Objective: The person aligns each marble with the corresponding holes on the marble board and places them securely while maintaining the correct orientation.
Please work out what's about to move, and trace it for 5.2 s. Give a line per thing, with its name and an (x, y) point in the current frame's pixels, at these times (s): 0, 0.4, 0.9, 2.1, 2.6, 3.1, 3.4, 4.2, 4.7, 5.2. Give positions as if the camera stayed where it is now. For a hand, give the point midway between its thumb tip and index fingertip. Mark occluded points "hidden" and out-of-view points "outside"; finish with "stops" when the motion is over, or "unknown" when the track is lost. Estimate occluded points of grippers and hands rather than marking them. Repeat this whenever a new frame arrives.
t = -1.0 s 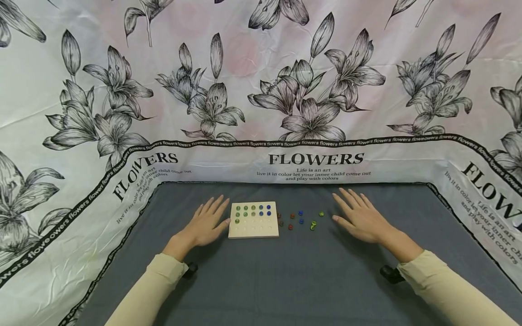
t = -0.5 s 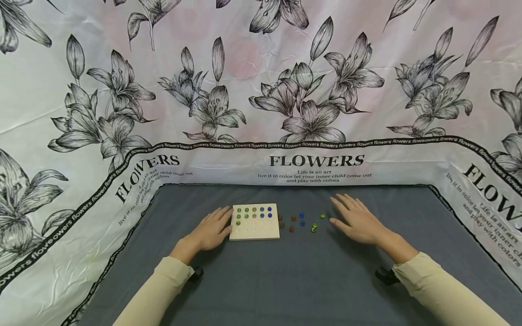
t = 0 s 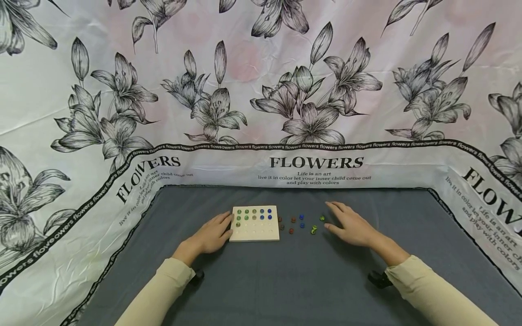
yellow-green glass marble: (322, 218) (322, 218) (322, 218) (322, 217) (321, 216) (312, 217) (308, 219) (291, 221) (282, 221) (268, 222)
right hand: (328, 212) (328, 212) (326, 215) (324, 216) (321, 214) (313, 215) (310, 217) (293, 220) (284, 222) (270, 223)

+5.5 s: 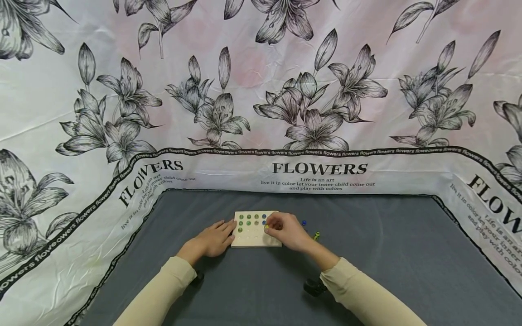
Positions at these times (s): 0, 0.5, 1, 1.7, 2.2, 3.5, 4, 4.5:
yellow-green glass marble: (267, 227) (251, 230) (244, 234) (240, 237) stops
right hand: (268, 227) (254, 231) (248, 233) (245, 236) (245, 237) (297, 243) (317, 238) (321, 231)

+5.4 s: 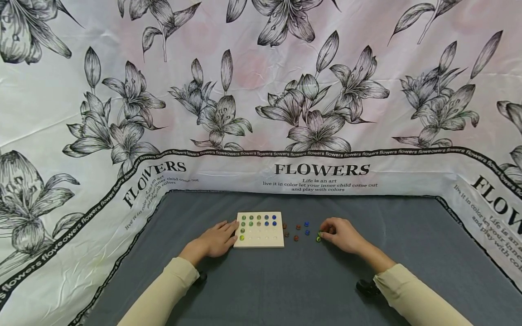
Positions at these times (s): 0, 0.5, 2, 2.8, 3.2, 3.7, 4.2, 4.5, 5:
yellow-green glass marble: (320, 235) (320, 233) (311, 225) (292, 225) (282, 226) (271, 227) (259, 228) (255, 228) (253, 231)
right hand: (323, 232) (323, 231) (313, 224) (295, 225) (284, 226) (273, 228) (262, 227) (257, 228) (255, 231)

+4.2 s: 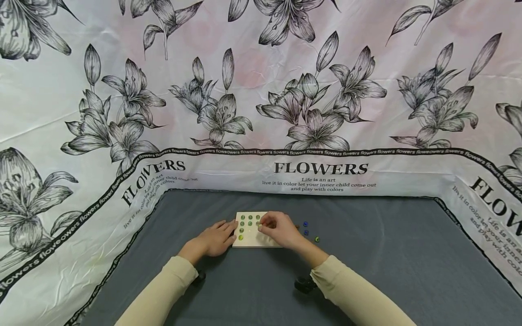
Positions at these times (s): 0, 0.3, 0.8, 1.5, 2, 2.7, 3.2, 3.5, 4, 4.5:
yellow-green glass marble: (259, 226) (255, 227) (252, 230) stops
right hand: (262, 226) (257, 227) (255, 230) (255, 228) (254, 227) (263, 229) (284, 236) (292, 240) (309, 241) (317, 240)

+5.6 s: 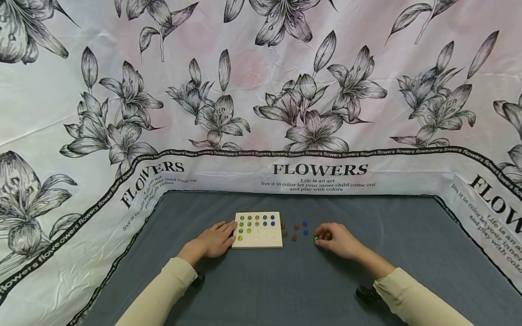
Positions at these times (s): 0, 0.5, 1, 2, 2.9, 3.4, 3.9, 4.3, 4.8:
yellow-green glass marble: (316, 238) (316, 239) (316, 240) (313, 240) (295, 233) (288, 231) (281, 231) (274, 231) (260, 233)
right hand: (318, 238) (318, 239) (318, 239) (314, 240) (297, 233) (290, 232) (283, 232) (276, 232) (262, 234)

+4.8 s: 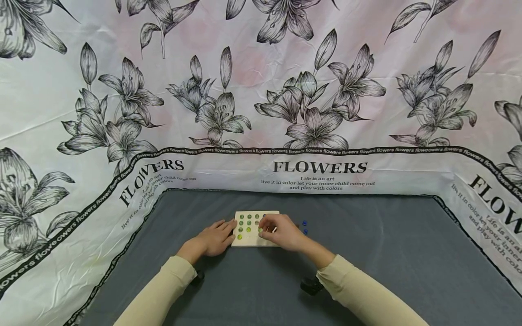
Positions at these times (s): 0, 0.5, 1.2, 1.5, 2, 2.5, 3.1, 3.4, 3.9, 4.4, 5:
yellow-green glass marble: (261, 230) (252, 235) stops
right hand: (263, 231) (254, 236) (252, 237) (252, 237) (253, 235) (255, 235) (262, 246) (272, 249) (289, 245) (305, 234) (316, 221)

